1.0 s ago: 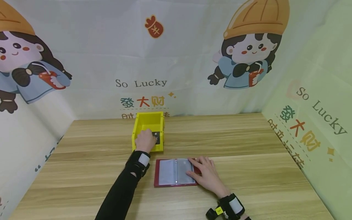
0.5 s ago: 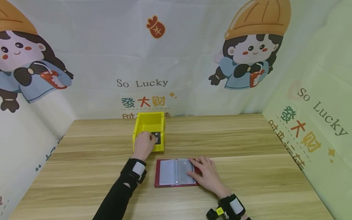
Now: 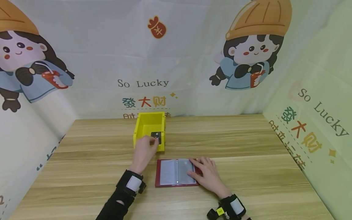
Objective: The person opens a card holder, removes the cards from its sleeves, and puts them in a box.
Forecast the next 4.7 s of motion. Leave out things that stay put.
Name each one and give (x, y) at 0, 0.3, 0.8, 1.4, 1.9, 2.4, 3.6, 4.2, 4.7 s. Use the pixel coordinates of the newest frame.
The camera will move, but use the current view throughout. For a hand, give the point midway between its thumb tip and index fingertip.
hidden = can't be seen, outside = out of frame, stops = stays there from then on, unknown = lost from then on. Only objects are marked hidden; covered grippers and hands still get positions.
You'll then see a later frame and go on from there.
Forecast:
left hand: (155, 139) (162, 145) (172, 160) (174, 167) (175, 168) (175, 168) (175, 168) (175, 164) (173, 159)
right hand: (184, 162) (184, 162) (184, 162) (184, 161) (182, 160) (182, 161) (184, 168) (183, 165) (177, 167)

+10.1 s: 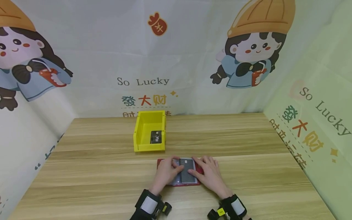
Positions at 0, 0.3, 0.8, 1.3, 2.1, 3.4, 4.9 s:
black chip card: (187, 171) (186, 171) (185, 171) (183, 171) (181, 171) (169, 164) (154, 134)
left hand: (177, 159) (177, 159) (176, 159) (174, 160) (173, 160) (162, 155) (148, 129)

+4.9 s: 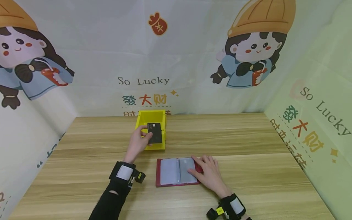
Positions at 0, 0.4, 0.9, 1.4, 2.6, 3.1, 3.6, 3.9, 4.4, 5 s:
left hand: (148, 129) (148, 127) (152, 129) (153, 131) (153, 137) (156, 134) (173, 157) (172, 163) (170, 164) (165, 158)
right hand: (185, 159) (185, 160) (185, 159) (185, 159) (185, 159) (185, 160) (185, 159) (184, 159) (185, 160) (174, 164)

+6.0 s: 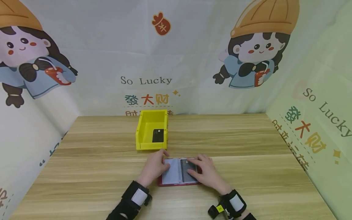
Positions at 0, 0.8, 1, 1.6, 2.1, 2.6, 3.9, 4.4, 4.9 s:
black chip card: (189, 170) (189, 170) (189, 170) (189, 170) (189, 170) (189, 170) (185, 170) (184, 170) (177, 170)
left hand: (166, 157) (178, 159) (178, 159) (177, 160) (177, 160) (177, 159) (173, 162) (175, 165) (173, 161)

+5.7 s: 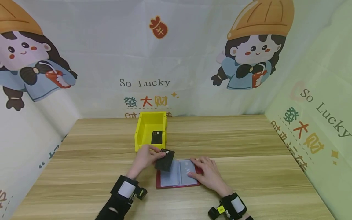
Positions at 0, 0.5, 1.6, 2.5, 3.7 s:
black chip card: (164, 160) (157, 143) (157, 135) stops
left hand: (159, 150) (150, 137) (151, 131) (153, 139) (167, 153)

